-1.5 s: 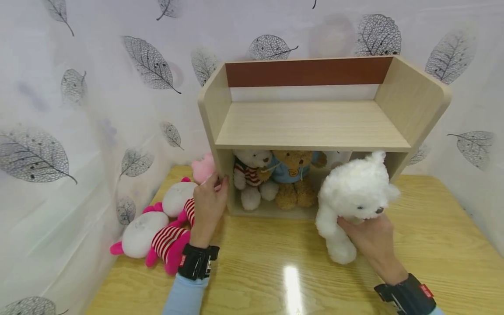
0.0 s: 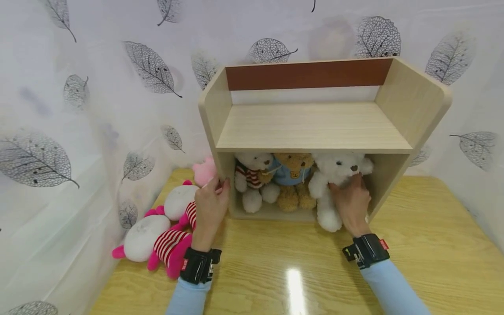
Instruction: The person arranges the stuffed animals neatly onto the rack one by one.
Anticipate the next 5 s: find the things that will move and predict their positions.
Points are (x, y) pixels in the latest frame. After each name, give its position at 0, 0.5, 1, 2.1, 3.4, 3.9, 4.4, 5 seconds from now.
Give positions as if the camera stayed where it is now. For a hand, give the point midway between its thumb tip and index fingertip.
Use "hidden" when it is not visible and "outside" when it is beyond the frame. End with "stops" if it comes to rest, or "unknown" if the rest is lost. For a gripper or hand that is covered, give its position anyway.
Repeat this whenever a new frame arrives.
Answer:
larger pink panda plush with yellow glasses: (157, 242) (157, 242) (157, 242) (157, 242) (154, 242) (155, 241) (159, 226) (205, 235)
left hand: (227, 181) (227, 180) (227, 182) (227, 182) (196, 218) (189, 241) (155, 216) (176, 218)
right hand: (342, 178) (339, 182) (328, 215) (329, 192) (390, 193) (389, 180) stops

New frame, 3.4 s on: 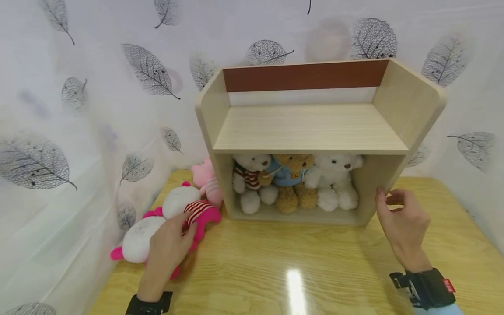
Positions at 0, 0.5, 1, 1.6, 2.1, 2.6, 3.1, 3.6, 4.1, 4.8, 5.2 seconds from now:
larger pink panda plush with yellow glasses: (151, 242) (153, 242) (156, 227) (201, 236) (252, 250) (249, 251) (249, 251) (251, 250) (251, 251) (284, 232) (321, 195)
left hand: (194, 219) (186, 241) (153, 217) (173, 219) (227, 232) (235, 251) (240, 253) (239, 255) (239, 256) (269, 239) (300, 207)
right hand: (386, 193) (385, 181) (384, 184) (385, 185) stops

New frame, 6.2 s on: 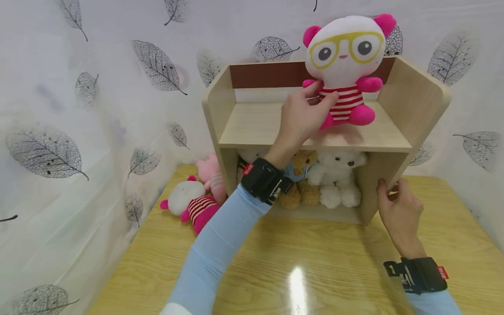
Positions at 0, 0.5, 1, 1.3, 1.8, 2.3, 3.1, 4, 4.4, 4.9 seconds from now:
larger pink panda plush with yellow glasses: (345, 72) (334, 60) (370, 68) stops
left hand: (331, 85) (332, 80) (358, 87) (351, 88) (342, 109) (344, 115) (364, 160) (334, 218) (312, 221) (281, 222)

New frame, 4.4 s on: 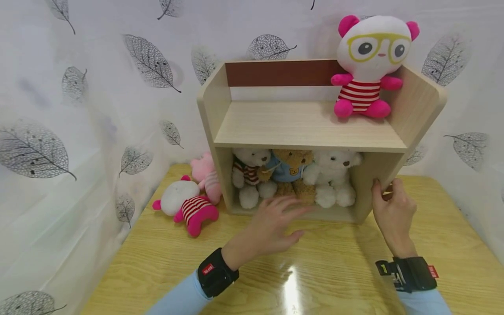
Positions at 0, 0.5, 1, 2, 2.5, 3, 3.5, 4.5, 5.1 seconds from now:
left hand: (309, 222) (277, 222) (238, 219) (204, 213) (188, 204) (157, 199) (159, 219) (174, 225) (172, 223)

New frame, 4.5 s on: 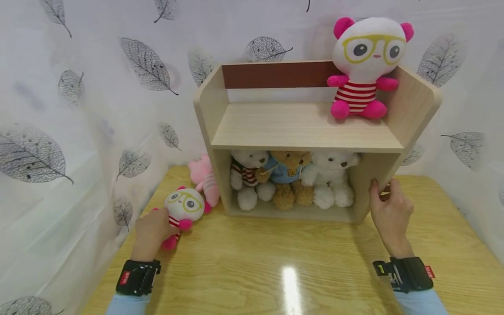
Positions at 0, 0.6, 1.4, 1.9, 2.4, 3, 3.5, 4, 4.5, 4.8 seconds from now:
smaller pink panda plush with yellow glasses: (180, 214) (179, 214) (173, 208) (175, 202) (171, 196) (178, 193) (199, 191) (231, 182) (251, 174) (269, 165)
left hand: (172, 227) (170, 225) (162, 220) (163, 212) (159, 208) (168, 206) (189, 204) (216, 193) (242, 187) (258, 180)

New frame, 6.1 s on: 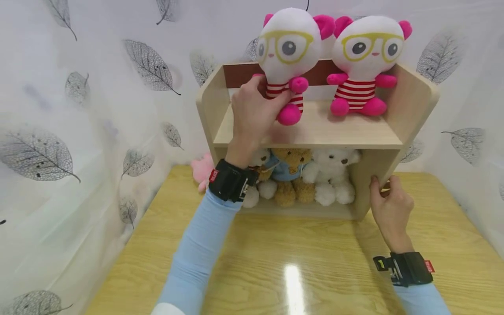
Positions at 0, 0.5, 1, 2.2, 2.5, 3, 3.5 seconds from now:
smaller pink panda plush with yellow glasses: (287, 66) (288, 58) (294, 71) (304, 69) stops
left hand: (283, 84) (287, 73) (284, 83) (296, 90) (296, 89) (293, 92) (300, 164)

